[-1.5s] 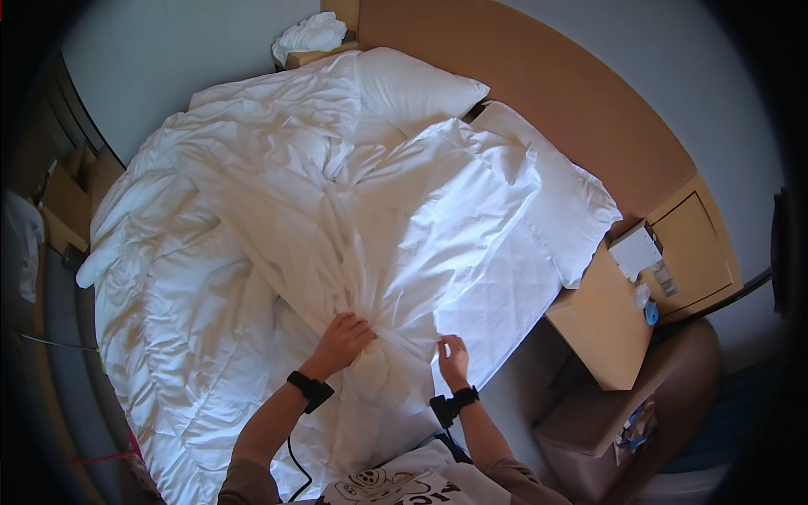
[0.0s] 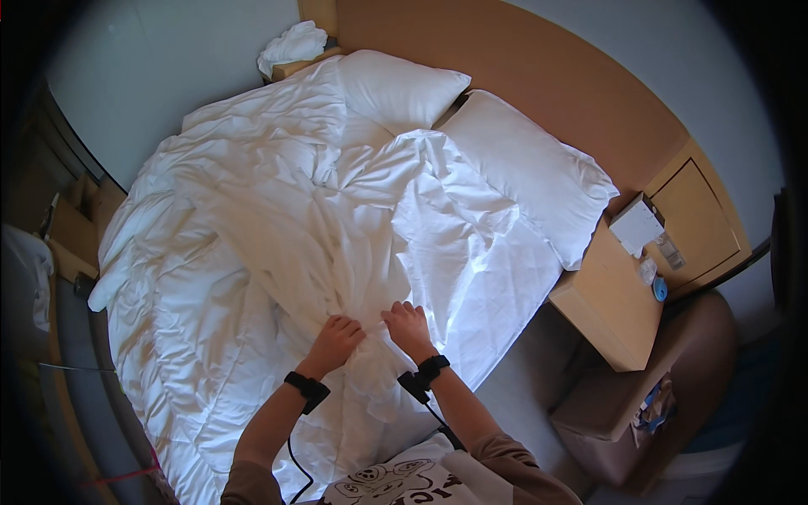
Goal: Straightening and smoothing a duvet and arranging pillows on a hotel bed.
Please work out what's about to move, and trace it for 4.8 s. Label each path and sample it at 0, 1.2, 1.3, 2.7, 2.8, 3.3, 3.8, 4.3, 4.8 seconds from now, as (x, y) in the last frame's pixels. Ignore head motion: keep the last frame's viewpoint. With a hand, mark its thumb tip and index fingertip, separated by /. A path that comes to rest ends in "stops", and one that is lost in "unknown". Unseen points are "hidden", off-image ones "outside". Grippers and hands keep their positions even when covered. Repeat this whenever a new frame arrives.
white duvet cover: (353, 240) (347, 239) (350, 238) (320, 240) (321, 240) (314, 242) (316, 243) (315, 245) (314, 252)
left hand: (357, 342)/(361, 336) (346, 334)/(354, 328) (344, 334)/(351, 328) (347, 357)/(352, 354) (348, 357)/(352, 355) (343, 346)/(345, 330) (330, 345)/(336, 334) (332, 346)/(339, 332) (336, 358)/(342, 354)
right hand: (390, 320)/(388, 316) (396, 326)/(397, 322) (400, 324)/(401, 321) (368, 307)/(376, 302) (368, 310)/(377, 304) (362, 293)/(362, 293) (385, 351)/(386, 340) (407, 377)/(410, 374) (369, 366)/(370, 353)

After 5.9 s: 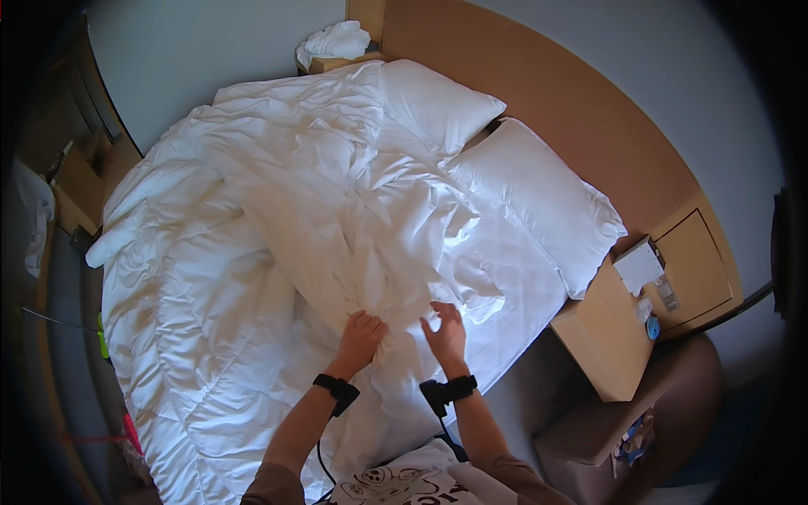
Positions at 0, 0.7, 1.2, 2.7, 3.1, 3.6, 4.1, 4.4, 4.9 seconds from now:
left hand: (383, 336)/(387, 330) (381, 339)/(386, 332) (377, 342)/(382, 330) (370, 328)/(379, 322) (379, 335)/(387, 328) (377, 341)/(384, 335) (368, 347)/(376, 337) stops
right hand: (427, 318)/(435, 308) (423, 344)/(428, 332) (415, 375)/(411, 373) (371, 312)/(375, 311) (422, 344)/(426, 339) (411, 314)/(417, 315) (402, 317)/(406, 316) (405, 316)/(412, 316) (418, 305)/(419, 307)

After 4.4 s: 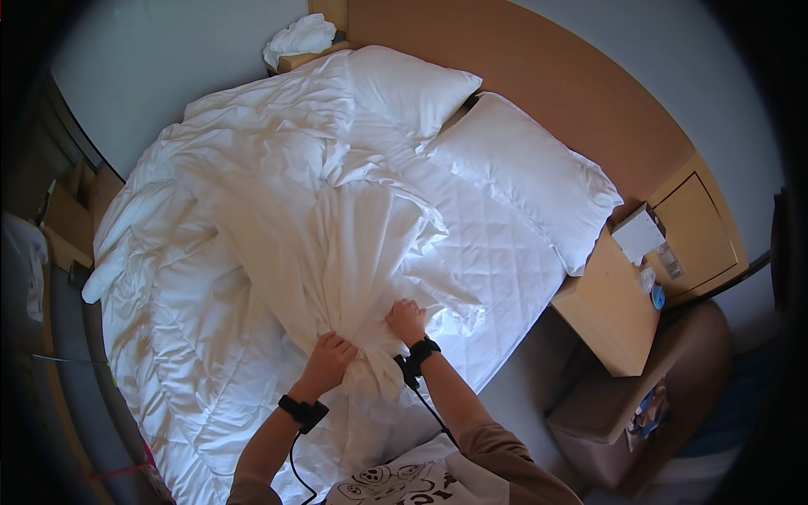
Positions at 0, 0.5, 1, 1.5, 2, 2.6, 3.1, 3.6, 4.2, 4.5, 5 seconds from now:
left hand: (349, 360)/(354, 353) (354, 359)/(359, 351) (359, 355)/(363, 346) (359, 342)/(366, 334) (362, 344)/(370, 335) (357, 350)/(365, 341) (354, 353)/(360, 343) (360, 357)/(367, 345) (364, 354)/(371, 344) (363, 355)/(371, 347) (351, 342)/(357, 333)
right hand: (389, 316)/(397, 314) (400, 304)/(401, 306) (408, 292)/(410, 293) (372, 331)/(377, 325) (421, 326)/(428, 332) (399, 401)/(408, 404) (403, 322)/(410, 313) (405, 315)/(406, 314) (414, 313)/(421, 317) (422, 311)/(433, 300) (402, 345)/(409, 328)

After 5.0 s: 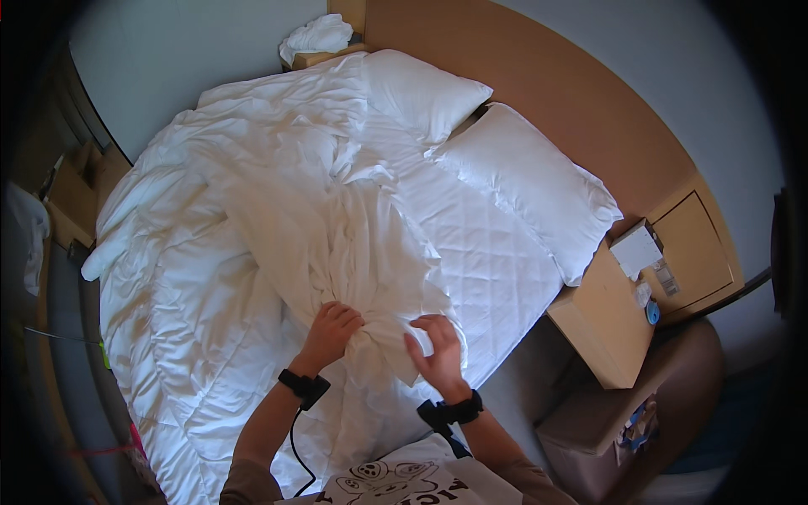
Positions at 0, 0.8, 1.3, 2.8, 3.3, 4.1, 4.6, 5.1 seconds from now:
left hand: (356, 331)/(363, 322) (359, 350)/(364, 344) (359, 345)/(367, 339) (342, 339)/(347, 334) (346, 339)/(350, 334) (358, 328)/(363, 317) (348, 338)/(358, 331) (359, 334)/(367, 325)
right hand: (407, 336)/(416, 319) (387, 323)/(397, 318) (403, 280)/(408, 283) (391, 311)/(395, 302) (396, 304)/(397, 306) (404, 334)/(408, 330) (396, 334)/(398, 329) (411, 290)/(416, 290)

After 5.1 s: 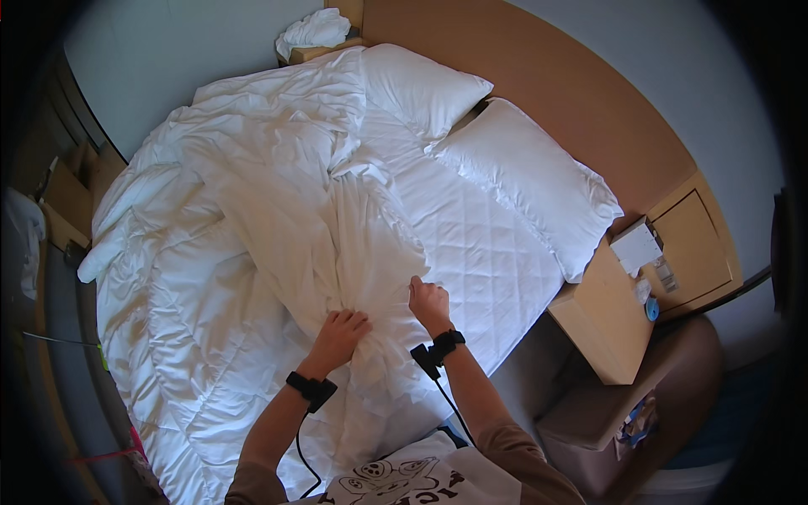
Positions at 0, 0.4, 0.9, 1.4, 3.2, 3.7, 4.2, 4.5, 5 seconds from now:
left hand: (360, 335)/(368, 326) (351, 325)/(359, 301) (358, 331)/(363, 314) (356, 336)/(367, 317) (353, 338)/(360, 329) (348, 352)/(354, 348) (353, 363)/(367, 349) (358, 364)/(370, 357) (355, 361)/(364, 354)
right hand: (411, 289)/(415, 289) (363, 310)/(364, 304) (400, 318)/(410, 315) (400, 329)/(410, 326) (406, 322)/(411, 321) (415, 333)/(415, 340) (395, 357)/(386, 349) (405, 342)/(405, 341) (401, 340)/(407, 331)

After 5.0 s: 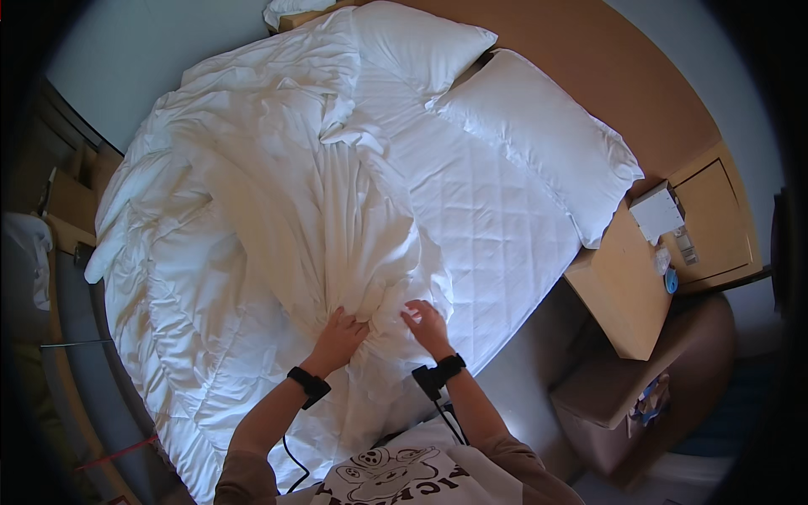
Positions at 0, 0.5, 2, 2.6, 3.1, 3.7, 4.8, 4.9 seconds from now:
white duvet cover: (324, 217) (325, 216) (312, 247) (317, 217) (283, 209) (300, 221) (309, 212) (305, 219)
left hand: (355, 339)/(364, 331) (351, 343)/(362, 333) (261, 364)/(276, 334) (385, 321)/(374, 315) (320, 321)/(311, 319) (391, 346)/(384, 339) (399, 326)/(380, 322) (390, 330)/(376, 326)
right hand: (404, 314)/(411, 303) (393, 312)/(389, 315) (402, 308)/(404, 307) (386, 302)/(381, 300) (360, 315)/(358, 307) (399, 312)/(401, 309) (381, 274)/(372, 276) (382, 275)/(377, 276)

